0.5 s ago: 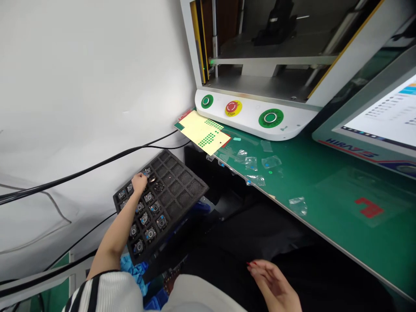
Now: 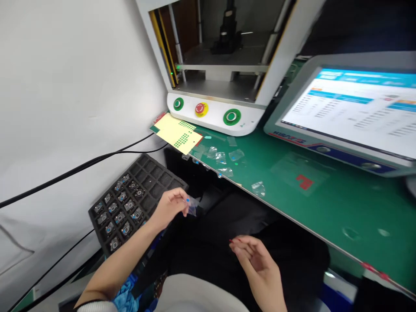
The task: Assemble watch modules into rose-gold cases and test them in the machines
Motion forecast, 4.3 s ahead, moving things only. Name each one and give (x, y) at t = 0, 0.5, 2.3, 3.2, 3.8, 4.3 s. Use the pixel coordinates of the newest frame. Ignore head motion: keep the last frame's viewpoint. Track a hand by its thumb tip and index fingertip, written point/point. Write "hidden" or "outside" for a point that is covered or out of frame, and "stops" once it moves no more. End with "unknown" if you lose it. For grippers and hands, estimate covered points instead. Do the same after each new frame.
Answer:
rose-gold watch case: (139, 192) (139, 192) (141, 190) (306, 291) outside outside
clear protective film with blue tab: (192, 206) (253, 251) (252, 170) stops
left hand: (191, 203)/(184, 203) (251, 245)/(246, 241) (144, 188)/(139, 188) (288, 300)/(284, 261) outside/(327, 306) outside/(343, 303)
right hand: (237, 245)/(237, 241) (266, 248)/(280, 243) (306, 249)/(332, 253) (296, 287)/(355, 283) outside outside

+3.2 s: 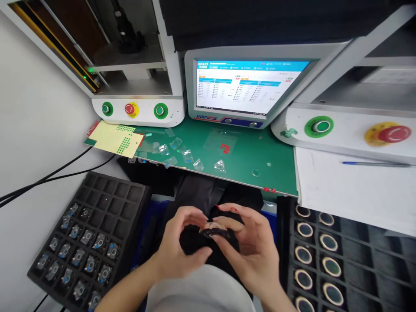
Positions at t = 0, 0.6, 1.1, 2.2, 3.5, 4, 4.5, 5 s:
rose-gold watch case: (215, 232) (213, 266) (212, 248) (215, 245) (215, 252) (209, 238) (208, 239) (210, 251)
left hand: (211, 246)/(207, 218) (213, 305)/(219, 235) (213, 263)/(218, 228) (214, 262)/(222, 227) (212, 275)/(223, 229) (206, 232)/(215, 243) (208, 228)/(214, 244) (216, 248)/(224, 254)
right hand: (217, 233)/(234, 210) (231, 254)/(242, 236) (228, 258)/(251, 259) (232, 259)/(259, 256) (219, 254)/(224, 219) (244, 231)/(249, 224) (229, 235)/(235, 231) (216, 242)/(222, 233)

